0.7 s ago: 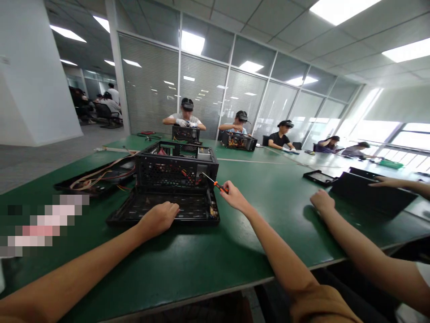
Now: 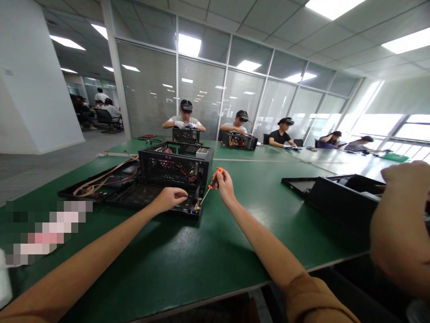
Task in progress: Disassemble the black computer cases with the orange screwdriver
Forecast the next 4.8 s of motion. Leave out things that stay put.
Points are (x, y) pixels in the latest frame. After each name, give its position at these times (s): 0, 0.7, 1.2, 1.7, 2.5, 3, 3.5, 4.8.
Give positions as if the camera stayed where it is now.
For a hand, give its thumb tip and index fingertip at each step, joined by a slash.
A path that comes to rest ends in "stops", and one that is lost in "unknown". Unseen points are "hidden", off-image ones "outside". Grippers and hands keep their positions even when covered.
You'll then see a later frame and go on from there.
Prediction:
left hand: (186, 199)/(186, 197) (197, 211)/(198, 208) stops
right hand: (219, 173)/(217, 171) (223, 181)/(223, 178) (212, 187)/(212, 179) (211, 189)/(211, 181) (210, 191)/(209, 179) (211, 189)/(211, 179) (208, 190)/(212, 183) (206, 192)/(210, 177)

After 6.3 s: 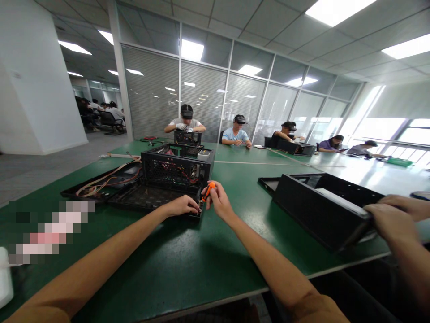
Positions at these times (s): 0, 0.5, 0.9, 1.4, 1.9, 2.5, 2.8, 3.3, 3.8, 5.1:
orange screwdriver: (209, 189) (190, 226) (185, 217) (210, 194) (222, 192) (259, 180) (246, 187) (201, 158) (199, 156) hidden
black computer case with perforated front: (178, 168) (178, 168) (180, 163) (191, 153) (192, 158) (193, 156) (193, 156) (190, 152) (190, 152) (192, 147)
black slotted front panel: (155, 200) (155, 198) (166, 190) (186, 174) (189, 179) (189, 177) (189, 178) (187, 176) (187, 171) (187, 167)
black computer case with silver power supply: (327, 208) (327, 208) (327, 208) (327, 208) (327, 208) (271, 191) (271, 193) (270, 188) stops
left hand: (198, 213)/(201, 212) (183, 200)/(186, 200) (182, 187)/(185, 186) (201, 173)/(203, 173) (183, 184)/(184, 184) (187, 181)/(187, 181) (187, 177)/(186, 177) (178, 178)/(179, 179) (185, 176)/(186, 177) (186, 167)/(186, 169)
right hand: (210, 191)/(209, 186) (187, 223)/(192, 221) (170, 211)/(173, 209) (199, 184)/(200, 187) (204, 184)/(209, 184) (248, 182)/(257, 180) (238, 186)/(247, 187) (198, 157)/(202, 155) (198, 156)/(202, 151) (205, 177)/(212, 179)

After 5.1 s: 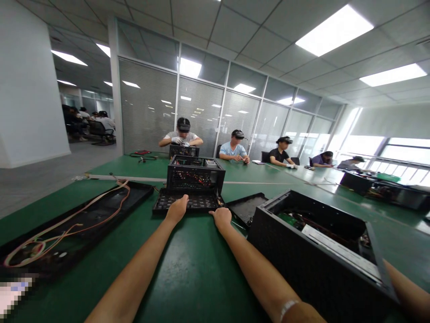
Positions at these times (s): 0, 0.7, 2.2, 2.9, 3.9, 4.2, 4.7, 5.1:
orange screwdriver: hidden hidden (285, 239) outside (252, 254) (253, 270) (244, 282) (252, 255)
black computer case with perforated front: (196, 175) (191, 170) (278, 283) stops
black slotted front panel: (189, 204) (186, 196) (205, 184) stops
black computer case with silver power supply: (319, 251) (319, 251) (372, 305) hidden (224, 317) outside stops
glossy black front panel: (247, 209) (247, 209) (251, 232) outside outside (180, 312) (168, 282) (158, 277)
left hand: (188, 201)/(187, 203) (188, 196)/(187, 198) (200, 235)/(200, 234) (273, 239)/(258, 248) (206, 283)/(200, 279) outside (149, 307)/(146, 308) (187, 274)/(188, 265)
right hand: (211, 212)/(220, 214) (207, 201)/(214, 202) (281, 241)/(278, 227) outside (241, 250)/(247, 241) (256, 278)/(254, 272) (243, 281)/(243, 277) (249, 263)/(245, 247)

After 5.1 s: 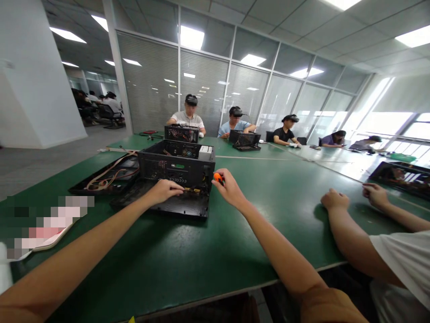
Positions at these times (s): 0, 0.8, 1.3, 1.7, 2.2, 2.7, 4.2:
orange screwdriver: (218, 179) (223, 179) (223, 181) (224, 179) (223, 179) (220, 181) (199, 160)
glossy black front panel: (165, 199) (159, 196) (159, 197) (159, 199) (154, 200) stops
left hand: (181, 192)/(183, 192) (208, 192)/(209, 193) (208, 193)/(208, 192) (206, 192)/(207, 192) (202, 196)/(202, 196) (202, 196)/(203, 197) (203, 203)/(205, 203)
right hand: (216, 182)/(215, 175) (225, 179)/(226, 174) (225, 180)/(226, 175) (227, 179)/(228, 174) (226, 179)/(226, 175) (223, 181)/(223, 175) (190, 166)/(200, 161)

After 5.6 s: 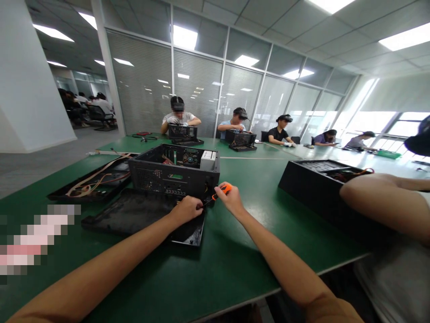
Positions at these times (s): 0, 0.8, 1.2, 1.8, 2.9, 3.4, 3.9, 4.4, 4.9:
orange screwdriver: (220, 193) (218, 189) (217, 188) (218, 192) (220, 193) (218, 197) (204, 233) (223, 210) (216, 188)
black computer case with silver power supply: (175, 172) (175, 172) (175, 172) (175, 172) (175, 172) (175, 172) (175, 172) (182, 157) (192, 146)
glossy black front panel: (144, 216) (146, 217) (145, 218) (145, 218) (145, 219) (145, 218) (143, 218) (168, 192) (185, 168)
left hand: (203, 209)/(203, 210) (204, 209)/(204, 210) (203, 210)/(204, 210) (204, 210)/(203, 213) (203, 210)/(204, 213) (202, 210)/(204, 212) (193, 200)/(194, 201) (187, 176)/(188, 180) (200, 159)/(201, 160)
right hand: (216, 189)/(218, 193) (215, 192)/(222, 177) (218, 190)/(219, 178) (216, 193)/(218, 186) (218, 194)/(217, 187) (214, 199)/(215, 192) (186, 243)/(188, 232) (194, 219)/(199, 211) (198, 181)/(203, 184)

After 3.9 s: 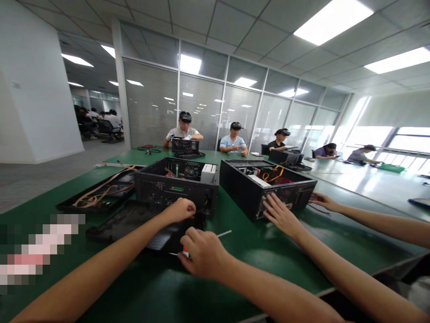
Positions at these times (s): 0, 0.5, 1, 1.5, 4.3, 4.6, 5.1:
orange screwdriver: (202, 244) (221, 222) (215, 200) (205, 181) (204, 163) (196, 189) (199, 185)
black computer case with silver power supply: (177, 185) (183, 171) (193, 161) (191, 154) (238, 149) stops
glossy black front panel: (146, 227) (168, 211) (185, 188) (186, 172) (246, 158) stops
black computer case with yellow cables: (265, 187) (265, 187) (265, 187) (265, 187) (206, 154) (203, 157) (203, 157)
black panel with ribbon wires: (101, 190) (101, 190) (101, 190) (101, 190) (190, 218) (198, 225) (199, 231)
left hand: (192, 212)/(194, 213) (187, 189)/(188, 192) (200, 172)/(201, 173) (192, 191)/(193, 193) (200, 237)/(198, 236) (203, 227)/(203, 229) (170, 199)/(170, 197)
right hand: (184, 253)/(187, 243) (193, 231)/(198, 223) (198, 194)/(203, 196) (191, 175)/(200, 175) (201, 166)/(205, 168) (198, 194)/(193, 190) (189, 190)/(189, 174)

